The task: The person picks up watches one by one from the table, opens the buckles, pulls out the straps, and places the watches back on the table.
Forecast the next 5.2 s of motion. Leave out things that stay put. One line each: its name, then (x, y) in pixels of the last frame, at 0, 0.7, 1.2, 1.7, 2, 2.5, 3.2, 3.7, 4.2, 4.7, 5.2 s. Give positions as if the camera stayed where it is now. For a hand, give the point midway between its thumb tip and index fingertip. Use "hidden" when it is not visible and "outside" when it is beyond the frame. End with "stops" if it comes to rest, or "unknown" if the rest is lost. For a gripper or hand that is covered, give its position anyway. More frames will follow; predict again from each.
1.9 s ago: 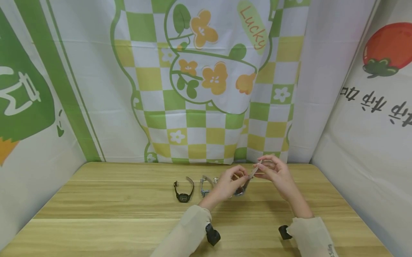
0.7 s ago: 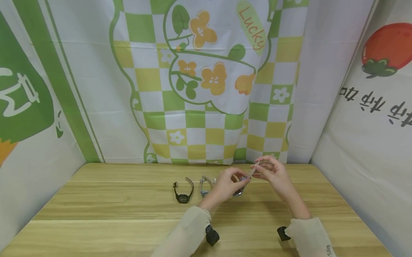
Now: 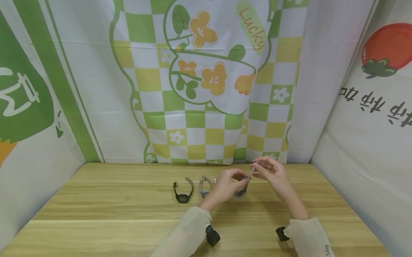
gray-blue digital watch: (241, 191) (242, 191) (241, 189) (242, 189) (242, 189) (242, 189) (242, 186) (241, 183) (242, 181) stops
left hand: (243, 177) (243, 176) (243, 174) (243, 173) (243, 173) (242, 172) (239, 169) (237, 165) (235, 163) stops
right hand: (248, 163) (246, 163) (246, 163) (245, 163) (246, 163) (244, 164) (246, 164) (243, 169) (240, 173) stops

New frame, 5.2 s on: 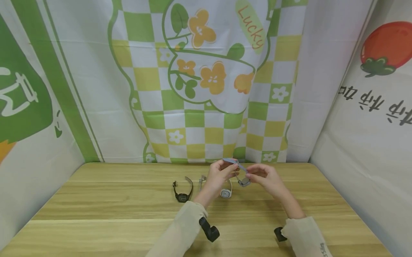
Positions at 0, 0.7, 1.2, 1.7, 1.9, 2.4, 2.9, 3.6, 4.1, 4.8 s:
gray-blue digital watch: (244, 180) (248, 180) (250, 185) (250, 186) (250, 186) (250, 186) (250, 186) (250, 185) (250, 187) (248, 190)
right hand: (241, 171) (242, 168) (241, 167) (239, 168) (240, 168) (241, 169) (244, 167) (246, 164) (246, 166) (245, 168)

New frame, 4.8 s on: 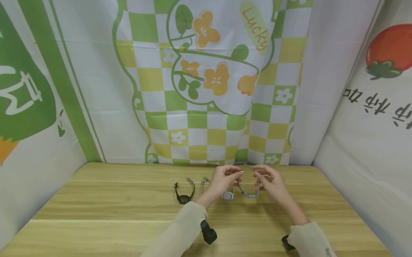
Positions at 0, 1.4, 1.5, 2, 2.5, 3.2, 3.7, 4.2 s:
right hand: (247, 170) (247, 177) (247, 177) (247, 177) stops

